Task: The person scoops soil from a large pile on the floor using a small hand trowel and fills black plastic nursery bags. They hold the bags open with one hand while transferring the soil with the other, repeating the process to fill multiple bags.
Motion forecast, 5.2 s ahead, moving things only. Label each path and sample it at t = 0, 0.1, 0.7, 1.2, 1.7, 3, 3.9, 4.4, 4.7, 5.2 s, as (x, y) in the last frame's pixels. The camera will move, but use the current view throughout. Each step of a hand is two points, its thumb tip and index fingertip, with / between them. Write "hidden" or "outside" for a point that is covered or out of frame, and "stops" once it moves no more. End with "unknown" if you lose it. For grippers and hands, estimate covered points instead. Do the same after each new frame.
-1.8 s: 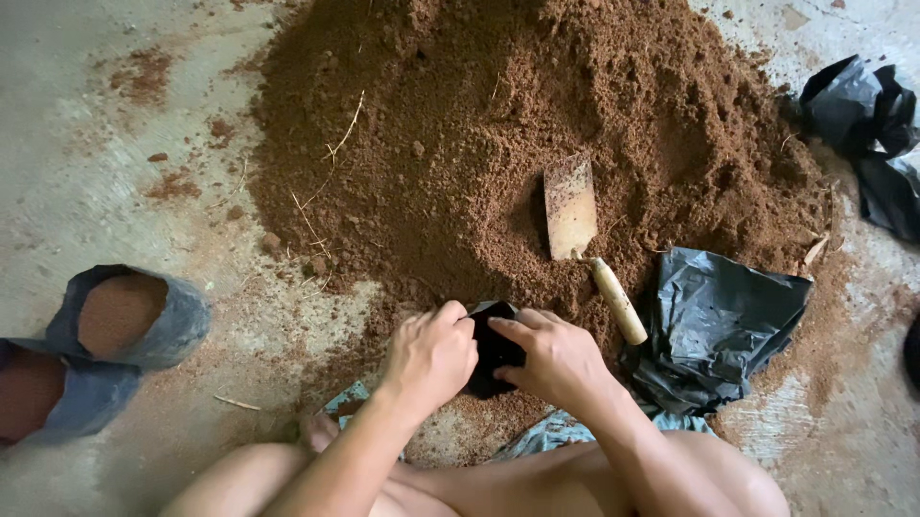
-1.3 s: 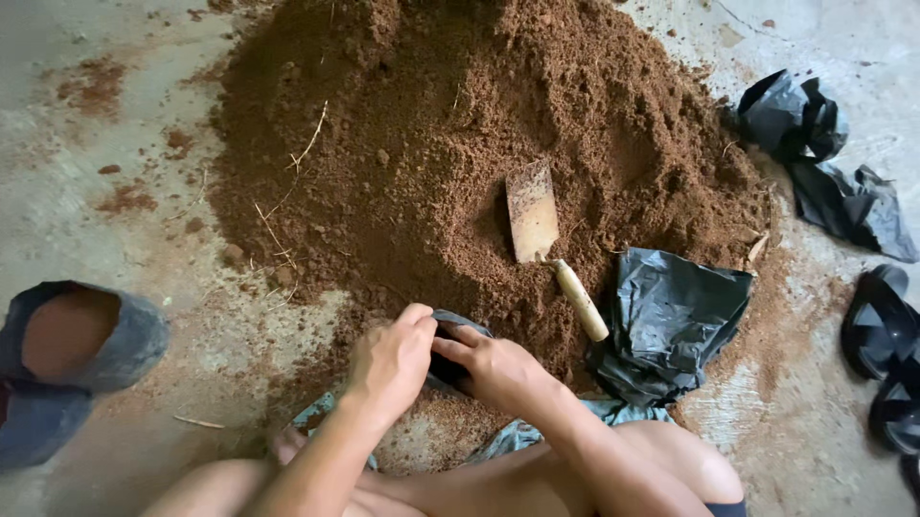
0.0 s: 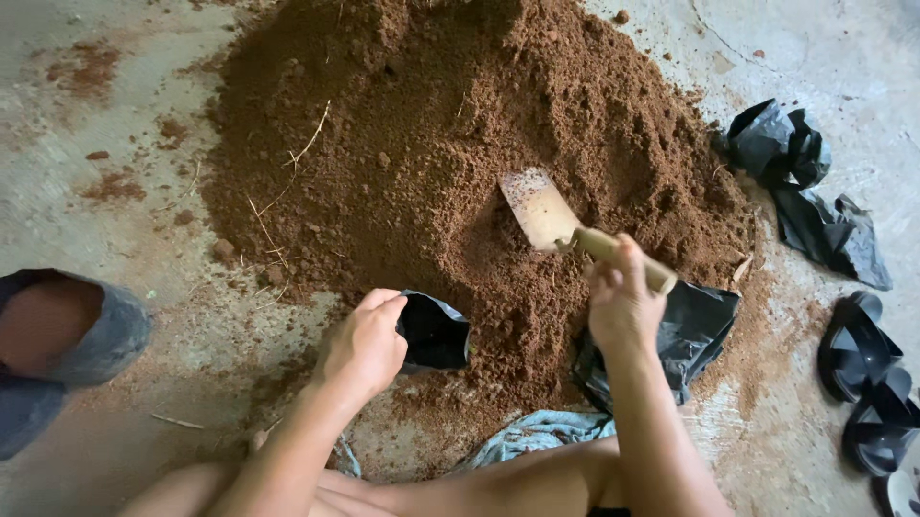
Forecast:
small hand trowel with wooden handle: (569, 238) (564, 240) (540, 242) (598, 194) (613, 245) (601, 275) (585, 296) (537, 318) (502, 333) (452, 362)
left hand: (387, 337)/(403, 304) (388, 336)/(404, 304) (389, 339)/(403, 309) (390, 335)/(404, 308) (387, 342)/(403, 304) (398, 348)/(410, 295) (382, 353)/(401, 292) (392, 351)/(404, 289) (395, 354)/(408, 288) (382, 358)/(403, 292)
right hand: (628, 241)/(626, 242) (625, 238)/(605, 241) (544, 300)/(526, 279) (573, 252)/(573, 229) (611, 282)/(615, 265) (644, 268)/(643, 267) (662, 286)/(660, 281) (595, 306)/(587, 299) (527, 334)/(525, 318) (454, 405)/(456, 376)

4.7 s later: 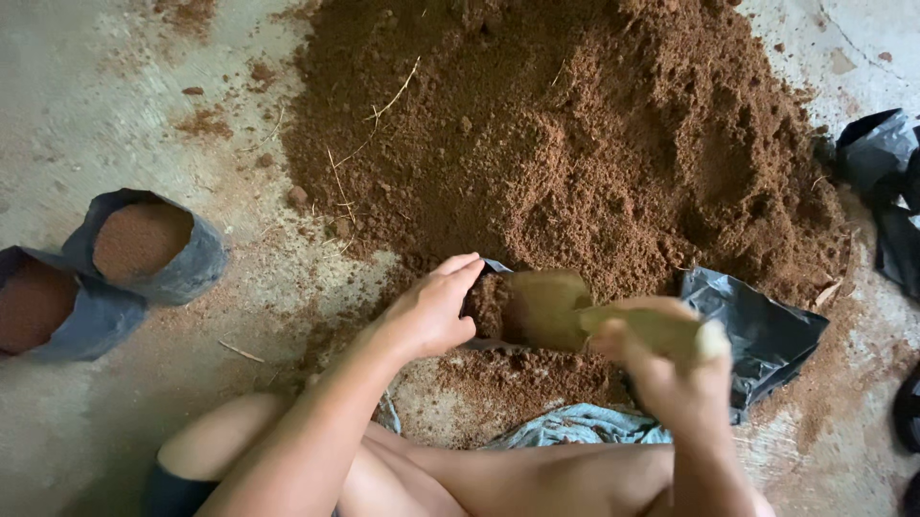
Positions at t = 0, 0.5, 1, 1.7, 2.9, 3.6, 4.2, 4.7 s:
small hand trowel with wooden handle: (586, 319) (533, 340) (509, 327) (504, 325) (496, 332) (585, 319) (683, 267) (750, 271)
left hand: (460, 323)/(478, 260) (447, 325)/(473, 263) (441, 332)/(466, 262) (431, 325)/(466, 263) (423, 312)/(464, 269) (424, 304)/(459, 250) (458, 361)/(462, 371) (457, 291)/(442, 299)
right hand: (610, 324)/(607, 307) (524, 383)/(531, 354) (495, 358)/(497, 342) (505, 372)/(490, 348) (519, 400)/(489, 367) (626, 375)/(638, 345) (745, 293)/(758, 292) (802, 288)/(815, 284)

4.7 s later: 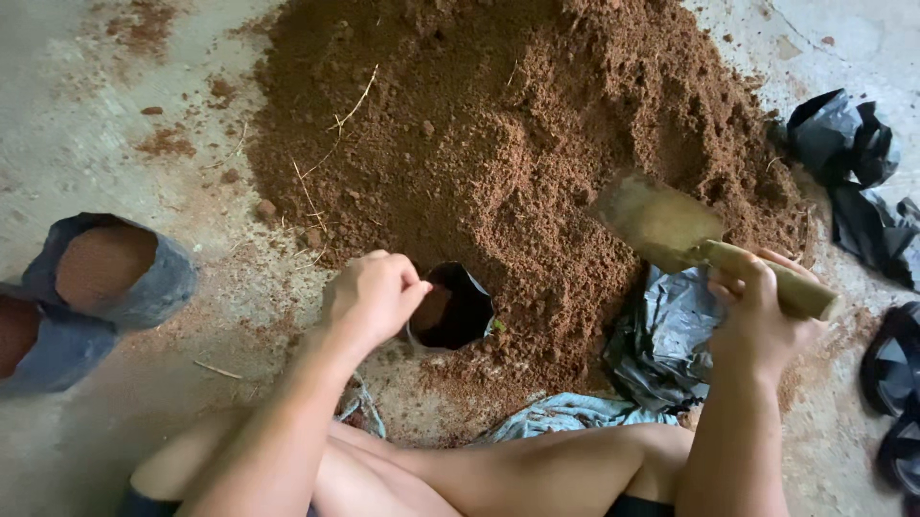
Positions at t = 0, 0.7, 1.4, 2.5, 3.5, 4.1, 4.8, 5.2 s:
small hand trowel with wooden handle: (703, 250) (652, 262) (640, 273) (504, 340) (471, 334) (601, 281) (657, 241) (640, 249)
left hand: (428, 289)/(413, 299) (423, 297)/(383, 318) (409, 291)/(386, 313) (407, 295)/(392, 317) (406, 292)/(393, 317) (410, 294)/(390, 322) (407, 300)/(399, 327) (395, 290)/(387, 322)
right hand: (750, 262)/(762, 258) (701, 257)/(723, 267) (713, 271)/(714, 285) (501, 377)/(506, 347) (469, 381)/(459, 356) (642, 319)/(655, 301) (694, 241)/(708, 242) (682, 249)/(693, 252)

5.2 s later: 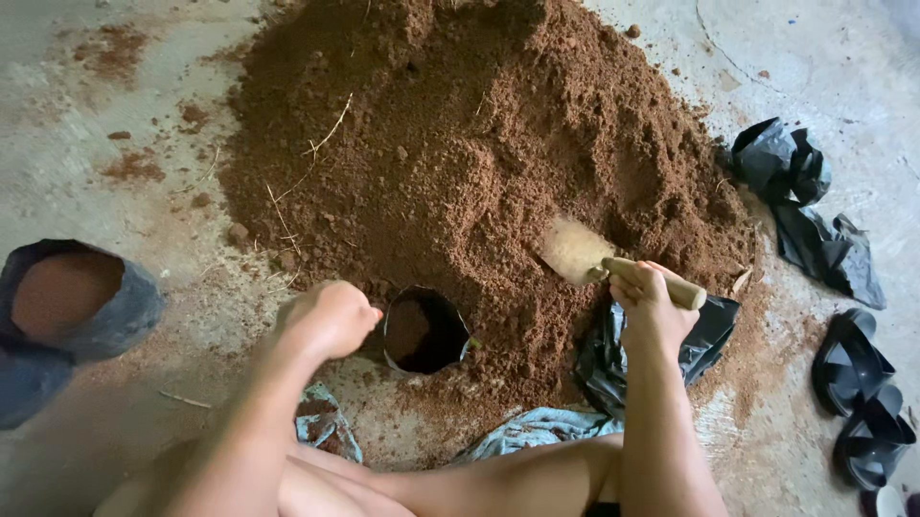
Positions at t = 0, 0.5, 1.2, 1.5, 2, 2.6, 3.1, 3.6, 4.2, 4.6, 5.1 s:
small hand trowel with wooden handle: (604, 266) (640, 270) (540, 323) (503, 333) (446, 369) (435, 345) (440, 382) (440, 360) (609, 281) (609, 293) (599, 285)
black plastic nursery bag: (424, 332) (424, 332) (405, 333) (408, 334) (413, 335) stops
left hand: (371, 311)/(363, 342) (380, 319)/(342, 319) (388, 322)/(350, 342) (366, 330)/(361, 340) (362, 328)/(364, 337) (365, 325)/(360, 334) (358, 330)/(359, 337) (361, 328)/(359, 339) (360, 329)/(355, 341) (360, 332)/(353, 346) (370, 331)/(357, 350)
right hand: (642, 265)/(652, 267) (703, 279)/(704, 284) (600, 308)/(595, 302) (520, 343)/(524, 329) (447, 411)/(437, 388) (468, 408)/(432, 386) (458, 439)/(433, 415) (466, 420)/(433, 390) (660, 295)/(667, 285) (647, 290)/(673, 289) (647, 277)/(661, 287)

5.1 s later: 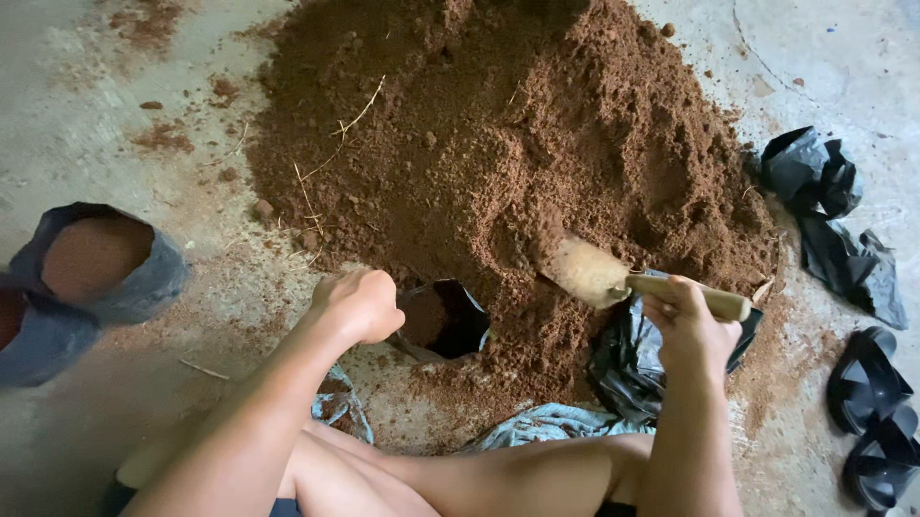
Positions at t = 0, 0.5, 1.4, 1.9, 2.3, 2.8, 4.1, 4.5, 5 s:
small hand trowel with wooden handle: (624, 283) (626, 294) (512, 331) (467, 343) (462, 334) (454, 374) (452, 330) (449, 329) (455, 351)
left hand: (394, 313)/(380, 331) (385, 310)/(379, 326) (383, 311)/(384, 322) (384, 309)/(383, 318) (383, 308)/(381, 314) (375, 312)/(378, 317) (376, 308)/(377, 317) (383, 307)/(376, 308) (374, 305)/(377, 315)
right hand: (674, 277)/(688, 290) (694, 293)/(696, 300) (523, 368)/(531, 340) (471, 393)/(462, 363) (493, 395)/(459, 368) (479, 479)/(457, 433) (487, 396)/(450, 379) (476, 404)/(448, 385) (493, 428)/(453, 398)

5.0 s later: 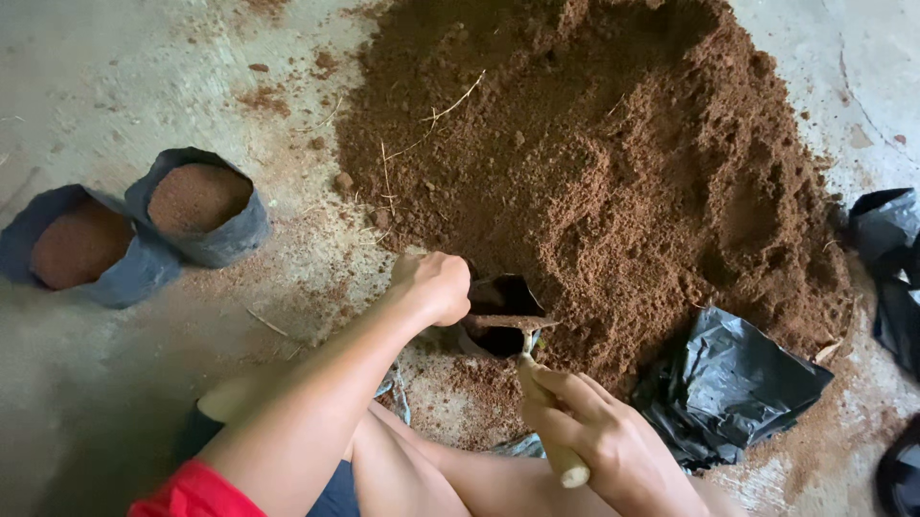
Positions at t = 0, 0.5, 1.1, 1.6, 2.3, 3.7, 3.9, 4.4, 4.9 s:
small hand trowel with wooden handle: (526, 353) (530, 378) (552, 342) (561, 336) (730, 314) (684, 323) (657, 331) (596, 342) (551, 343)
left hand: (446, 293)/(445, 303) (449, 296)/(446, 306) (451, 299)/(450, 304) (453, 301)/(449, 305) (497, 256)/(449, 301) (484, 290)/(451, 295) (484, 296)/(453, 305) (470, 291)/(451, 305) (460, 291)/(452, 309)
right hand: (553, 437)/(519, 400) (537, 503)/(518, 438) (552, 361)/(573, 343) (558, 353)/(578, 337) (784, 337)/(820, 353) (769, 337)/(773, 348) (732, 339)/(733, 334) (601, 375)/(617, 345) (553, 361)/(570, 340)

